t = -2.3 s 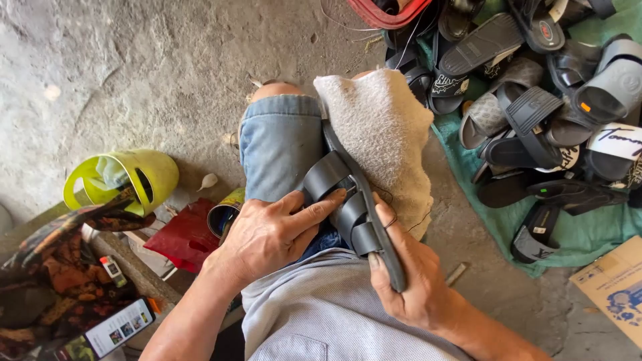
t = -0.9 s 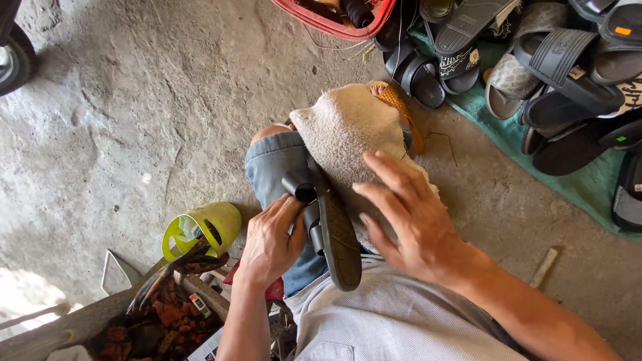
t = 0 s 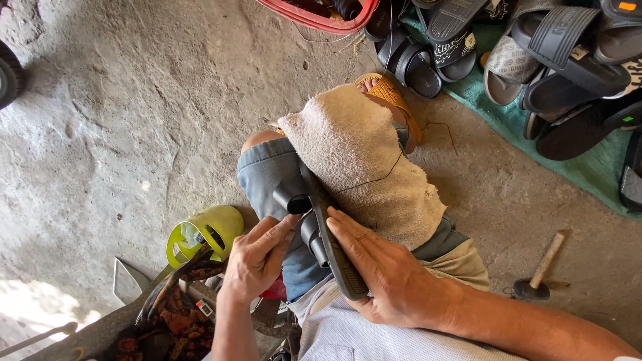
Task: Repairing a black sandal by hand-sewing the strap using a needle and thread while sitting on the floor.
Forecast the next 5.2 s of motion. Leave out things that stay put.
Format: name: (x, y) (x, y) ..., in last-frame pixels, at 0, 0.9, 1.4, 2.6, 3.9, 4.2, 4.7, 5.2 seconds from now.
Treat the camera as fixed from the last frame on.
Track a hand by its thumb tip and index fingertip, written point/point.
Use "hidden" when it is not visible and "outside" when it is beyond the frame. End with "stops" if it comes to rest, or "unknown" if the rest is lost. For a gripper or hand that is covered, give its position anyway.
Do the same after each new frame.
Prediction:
black strap sandal: (321, 226) (311, 231) (310, 226) (311, 219) (327, 195) (333, 195) (340, 194) (332, 197)
sewing awl needle: (299, 219) (293, 216) hidden (285, 225) (338, 217) (340, 215) (343, 213) (334, 211)
thin dark thread: (369, 182) (369, 182) (358, 189) (326, 218) hidden hidden hidden hidden
left hand: (285, 240)/(298, 216) (292, 226)/(295, 216) (291, 220)/(294, 211) (294, 225)/(285, 244) (321, 197)/(312, 193) (314, 237)/(317, 249) (335, 207)/(333, 226) (324, 201)/(318, 195)
right hand: (342, 285)/(333, 219) (336, 313)/(320, 226) (349, 253)/(331, 252) (372, 246)/(362, 260) (381, 219)/(371, 194) (379, 221)/(380, 212) (385, 219)/(400, 228) (385, 227)/(393, 234)

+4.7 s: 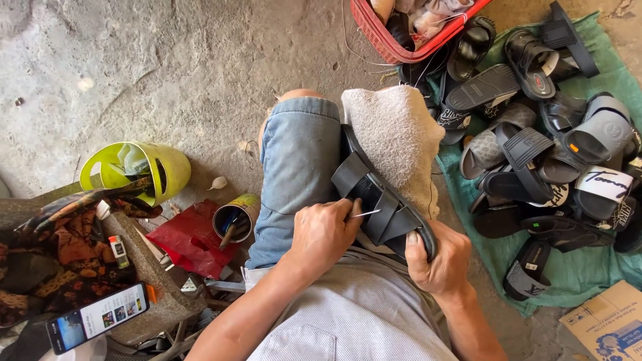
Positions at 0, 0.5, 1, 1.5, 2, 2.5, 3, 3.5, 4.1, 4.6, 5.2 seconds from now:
black strap sandal: (382, 196) (384, 194) (376, 185) (376, 181) (356, 182) (359, 178) (366, 182) (381, 181) (380, 179) (379, 179) (365, 189)
sewing awl needle: (361, 215) (370, 208) (174, 229) (271, 218) (339, 235) (356, 237) (369, 241) (328, 195) (372, 182) (373, 183) hidden
thin dark thread: hidden hidden hidden hidden (296, 203) (294, 198) (293, 201) (287, 200) (279, 199) (276, 197) (420, 202)
left hand: (357, 205)/(343, 222) (361, 196)/(363, 188) (183, 241)/(173, 231) (271, 194)/(257, 166) (331, 224)/(344, 197) (335, 231)/(359, 190) (349, 231)/(366, 194) (303, 226)/(314, 193) (348, 212)/(369, 190) (354, 221)/(378, 199) (322, 207)/(352, 185)
right hand: (412, 233)/(414, 245) (410, 239)/(406, 249) (399, 228)/(399, 230) (402, 227)/(405, 237) (495, 203)/(488, 208) (437, 263)/(431, 193) (395, 258)/(433, 265) (427, 223)/(418, 197) (433, 220)/(427, 195) (404, 221)/(408, 188) (371, 246)/(390, 197)

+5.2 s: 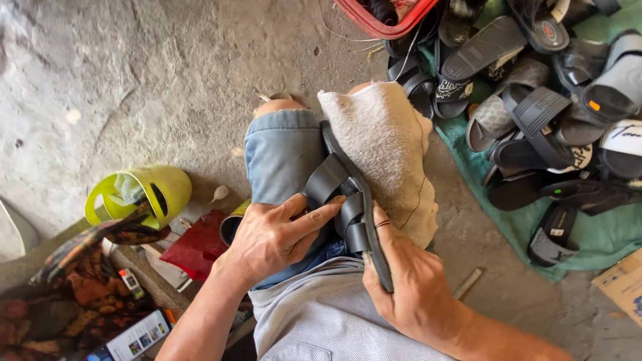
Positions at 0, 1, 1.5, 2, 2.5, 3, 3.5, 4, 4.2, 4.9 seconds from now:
black strap sandal: (351, 204) (371, 224) (343, 227) (340, 219) (333, 219) (344, 218) (308, 207) (307, 208) (313, 208) (333, 201)
thin dark thread: (413, 209) (426, 209) (400, 199) (370, 206) (424, 162) (388, 212) (409, 201) (396, 197) (394, 197) (366, 201)
left hand: (313, 222)/(339, 197) (307, 224)/(330, 207) (291, 223)/(295, 209) (287, 215)/(301, 206) (298, 207)/(302, 204) (308, 206)/(310, 204) (271, 210)/(275, 196) (280, 209)/(284, 204) (288, 204)/(295, 194) (314, 194)/(318, 190)
right hand: (367, 261)/(381, 208) (348, 274)/(369, 220) (486, 153)/(518, 140) (393, 215)/(395, 209) (358, 198)/(352, 185) (424, 237)/(420, 244) (302, 271)/(278, 238) (441, 225)/(434, 227) (444, 166)/(455, 155) (401, 223)/(395, 216)

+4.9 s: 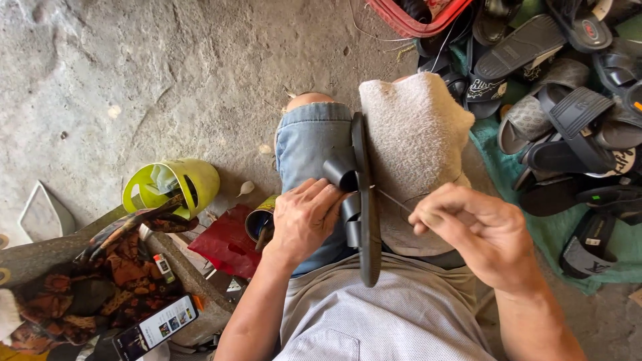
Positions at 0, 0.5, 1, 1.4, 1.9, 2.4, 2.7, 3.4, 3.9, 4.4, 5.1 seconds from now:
black strap sandal: (359, 199) (368, 200) (351, 200) (351, 200) (357, 198) (388, 183) (381, 187) (384, 187) (387, 183) (391, 183) (382, 184)
sewing awl needle: hidden hidden hidden (307, 206) (316, 209) (342, 219) (377, 227) (367, 210) (388, 204) (258, 232) (350, 229)
thin dark thread: (393, 200) (447, 182) (453, 182) (386, 213) (427, 196) (298, 203) (297, 205) (443, 182) (287, 205) (454, 185) (449, 186)
left hand: (340, 194)/(344, 190) (347, 202)/(341, 201) (293, 222)/(269, 236) (322, 212)/(296, 229) (316, 216)/(305, 222) (344, 219)/(345, 217) (366, 201)/(369, 196) (365, 199)/(352, 218) (368, 185)/(372, 173) (256, 248)/(256, 233) (339, 212)/(324, 186)
right hand: (430, 222)/(423, 215) (394, 213)/(384, 183) (385, 198)/(373, 190) (411, 238)/(398, 233) (376, 246)/(385, 192) (439, 213)/(432, 223) (438, 211)/(440, 231) (431, 209)/(436, 228) (439, 209)/(439, 229) (442, 217)/(443, 229) (436, 224)/(441, 235)

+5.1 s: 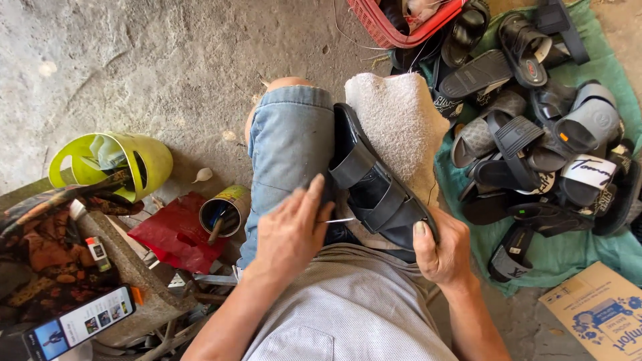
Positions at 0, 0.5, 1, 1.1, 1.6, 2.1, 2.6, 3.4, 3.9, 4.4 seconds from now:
black strap sandal: (377, 180) (373, 186) (377, 187) (377, 187) (375, 188) (392, 183) (390, 178) (381, 181) (374, 190) (375, 187)
sewing awl needle: (338, 221) (366, 259) (373, 263) (373, 265) (372, 262) (345, 216) (393, 190) (379, 190) (363, 192) hidden
thin dark thread: (433, 191) (423, 181) (294, 198) (296, 199) (296, 197) (289, 200) (282, 204) (283, 199) (440, 199) (443, 205)
left hand: (327, 203)/(319, 174) (347, 246)/(365, 203) (354, 251)/(372, 206) (354, 251)/(371, 208) (354, 248)/(367, 208) (328, 222)/(334, 188) (359, 222)/(381, 191) (349, 215)/(376, 185) (337, 206)/(367, 189) (347, 207)/(375, 190)
right hand: (419, 224)/(419, 235) (538, 184)/(540, 209) (401, 269)/(416, 180) (392, 269)/(412, 189) (410, 267)/(435, 266) (438, 226)/(431, 199) (449, 222)/(434, 201) (420, 233)/(417, 205) (387, 244)/(410, 200) (389, 240)/(417, 193)

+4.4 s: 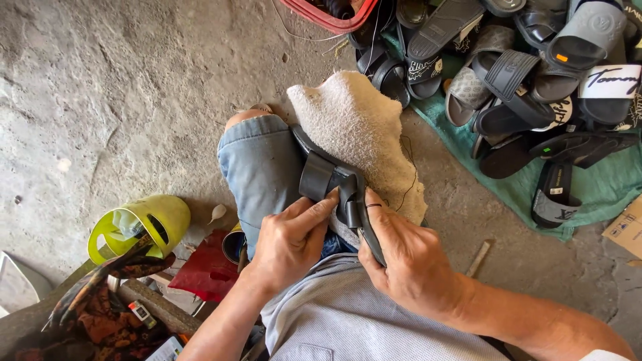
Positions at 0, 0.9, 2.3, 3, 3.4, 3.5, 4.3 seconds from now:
black strap sandal: (339, 193) (337, 208) (341, 218) (349, 219) (342, 218) (343, 216) (336, 227)
thin dark thread: (408, 191) (426, 210) (412, 223) (430, 188) (433, 184) (433, 182) (429, 191)
left hand: (319, 220)/(339, 195) (308, 222)/(327, 206) (309, 230)/(330, 211) (316, 222)/(337, 209) (317, 227)/(333, 210) (319, 227)/(333, 213) (321, 221)/(299, 244)
right hand: (367, 241)/(374, 189) (357, 253)/(361, 212) (488, 250)/(480, 253) (379, 222)/(364, 216) (391, 204)/(373, 191) (386, 204)/(368, 192) (366, 225)/(350, 201)

